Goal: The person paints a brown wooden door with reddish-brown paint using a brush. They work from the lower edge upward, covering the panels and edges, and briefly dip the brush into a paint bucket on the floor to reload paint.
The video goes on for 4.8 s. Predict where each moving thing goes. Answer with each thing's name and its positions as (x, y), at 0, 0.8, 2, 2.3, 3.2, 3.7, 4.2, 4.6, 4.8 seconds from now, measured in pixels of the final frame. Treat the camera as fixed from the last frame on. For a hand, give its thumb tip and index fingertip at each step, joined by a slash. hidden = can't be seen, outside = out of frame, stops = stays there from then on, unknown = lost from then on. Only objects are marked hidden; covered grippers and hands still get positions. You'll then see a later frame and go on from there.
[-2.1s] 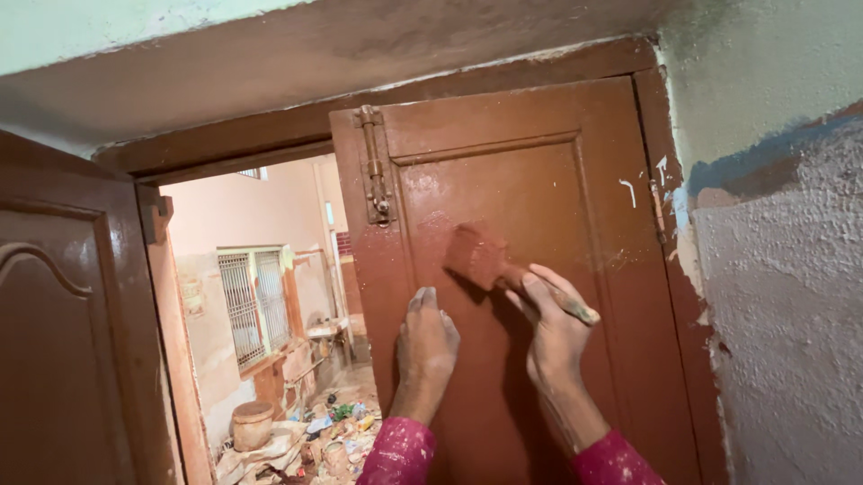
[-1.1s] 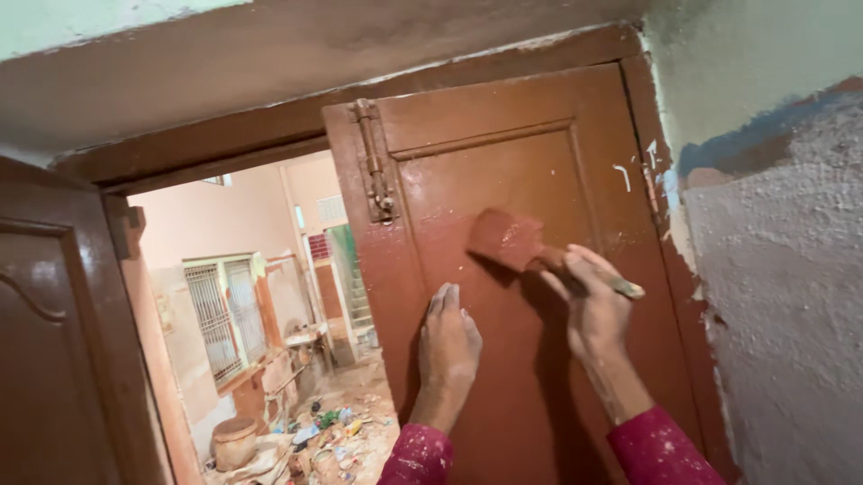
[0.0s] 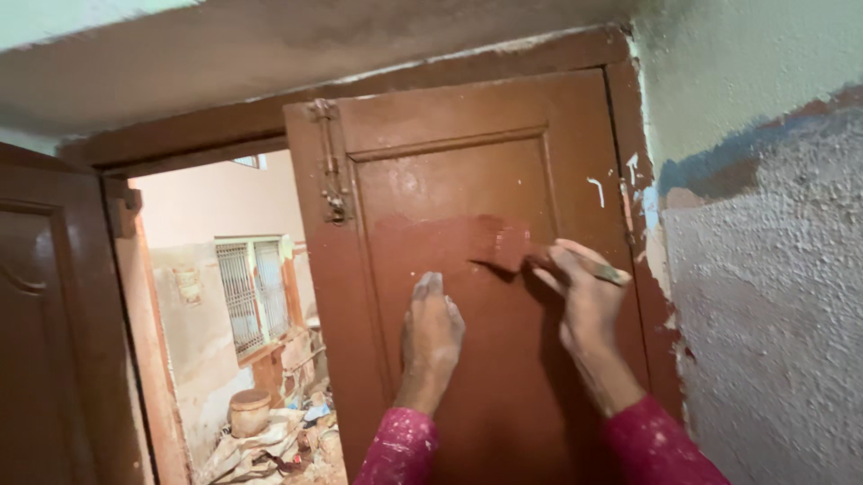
paintbrush with wooden handle: (537, 257) (556, 264) (574, 265) (589, 244) (602, 252) (596, 258) (602, 254) (600, 293) (595, 244)
left hand: (446, 298)/(434, 274) (464, 299)/(454, 275) (501, 299)/(490, 274) (501, 298)/(489, 273) (507, 296)/(496, 271) (514, 300)/(503, 274) (523, 301)/(512, 276) stops
right hand: (558, 251)/(560, 241) (576, 264)/(579, 253) (599, 261)/(598, 252) (619, 248)/(619, 239) (630, 255)/(629, 243) (622, 255)/(622, 244) (606, 266)/(610, 247) (595, 293)/(593, 279) (592, 255)/(593, 235)

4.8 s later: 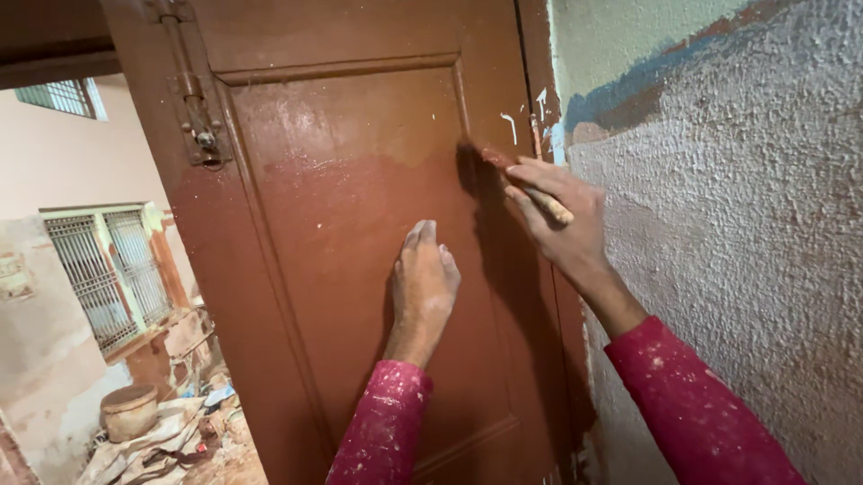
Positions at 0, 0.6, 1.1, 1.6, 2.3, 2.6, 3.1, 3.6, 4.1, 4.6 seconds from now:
paintbrush with wooden handle: (516, 179) (525, 199) (549, 236) (570, 199) (566, 217) (569, 202) (554, 190) (584, 164) (526, 178) (549, 161)
left hand: (441, 249)/(427, 224) (460, 248)/(447, 223) (465, 249)/(452, 226) (474, 249)/(462, 226) (485, 246)/(472, 224) (496, 238)/(486, 214) (496, 232)/(484, 209) (491, 232)/(478, 210) (489, 229)/(478, 205) (475, 229)/(464, 206)
right hand: (514, 191)/(515, 170) (524, 211)/(518, 192) (541, 247)/(537, 234) (577, 201)/(577, 186) (568, 226)/(571, 212) (565, 213)/(568, 197) (550, 199)/(552, 185) (591, 166)/(590, 154) (530, 186)/(532, 173) (545, 174)/(546, 164)

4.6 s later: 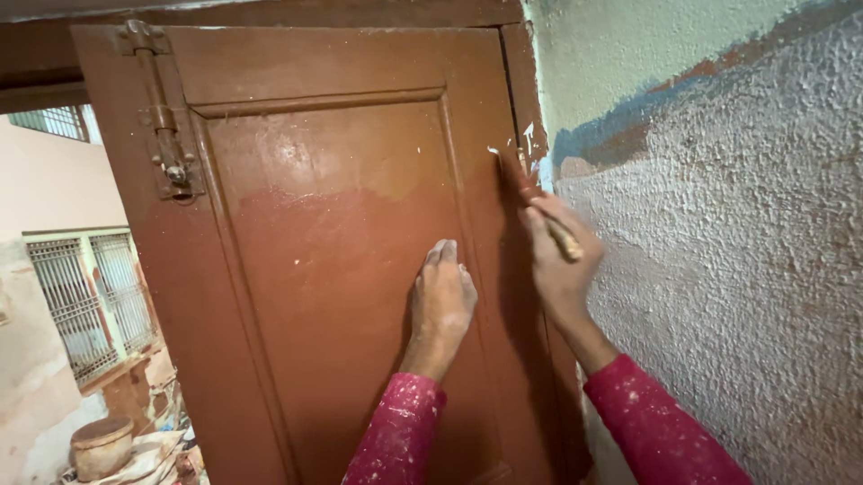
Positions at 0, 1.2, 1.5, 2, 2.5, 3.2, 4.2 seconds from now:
paintbrush with wooden handle: (534, 199) (418, 238) (459, 214) (388, 236) (472, 223) (539, 241) (543, 283)
left hand: (460, 267)/(449, 243) (393, 276)/(380, 247) (378, 280)/(367, 249) (370, 281)/(358, 250) (379, 285)/(366, 255) (419, 294)/(407, 266) (450, 298)/(439, 268)
right hand: (531, 213)/(532, 202) (419, 256)/(419, 236) (459, 225)/(460, 210) (395, 252)/(394, 233) (467, 234)/(469, 218) (535, 257)/(535, 240) (545, 293)/(544, 278)

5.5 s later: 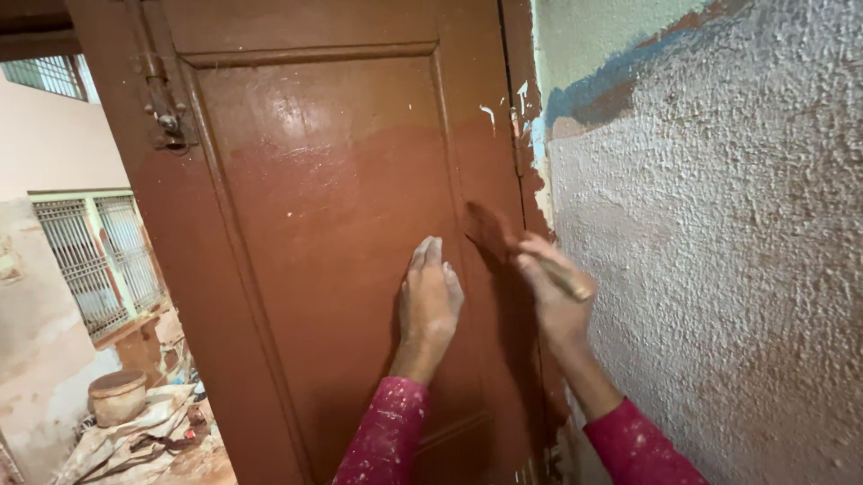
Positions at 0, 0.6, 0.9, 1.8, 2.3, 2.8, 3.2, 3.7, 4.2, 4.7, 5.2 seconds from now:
paintbrush with wooden handle: (523, 252) (551, 255) (569, 240) (548, 189) (540, 146) (541, 157) (552, 234) (561, 285) (557, 328) (557, 353) (561, 390)
left hand: (445, 264)/(435, 238) (475, 269)/(467, 243) (487, 272)/(479, 248) (486, 258)/(477, 232) (489, 223)/(481, 198) (490, 227)/(480, 202) (499, 270)/(493, 243) (512, 298)/(507, 273) (516, 316)/(511, 291) (502, 327)/(496, 301) (498, 345)/(493, 318)
right hand: (527, 258)/(530, 243) (549, 260)/(548, 247) (562, 253)/(562, 238) (545, 205)/(544, 191) (537, 151)/(536, 139) (538, 164)/(537, 155) (549, 242)/(547, 232) (556, 294)/(555, 282) (554, 338)/(553, 327) (551, 364)/(550, 352) (557, 398)/(556, 383)

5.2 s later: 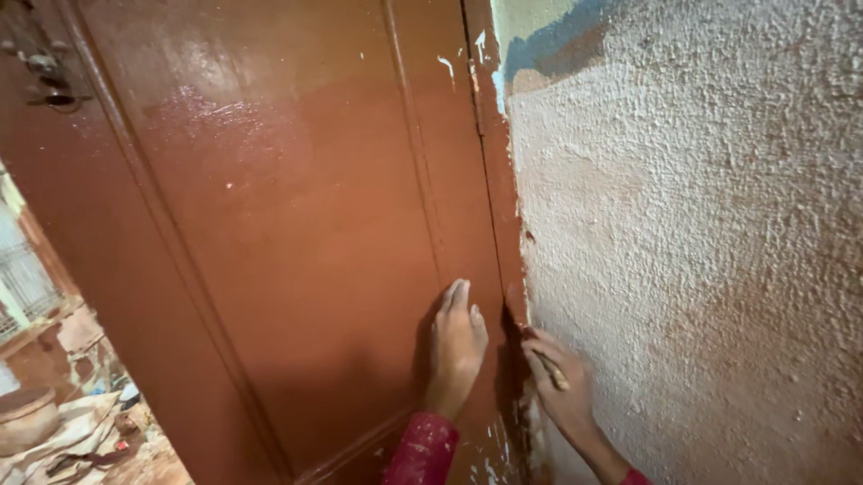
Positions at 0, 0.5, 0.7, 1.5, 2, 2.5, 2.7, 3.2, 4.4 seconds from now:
paintbrush with wooden handle: (533, 342) (543, 359) (550, 342) (558, 342) (552, 368) (550, 380) (557, 398) (557, 390) (529, 366)
left hand: (471, 306)/(463, 281) (478, 334)/(470, 310) (490, 341)/(482, 317) (511, 336)/(503, 314) (507, 349)/(501, 327) (511, 354)/(503, 333) (508, 355)/(501, 335) (506, 364)/(498, 342) (456, 387)/(442, 360)
right hand: (530, 350)/(527, 336) (542, 370)/(540, 356) (548, 359)/(547, 345) (557, 362)/(556, 350) (552, 390)/(551, 376) (547, 400)/(541, 385) (555, 415)/(551, 399) (560, 406)/(553, 393) (529, 381)/(525, 371)

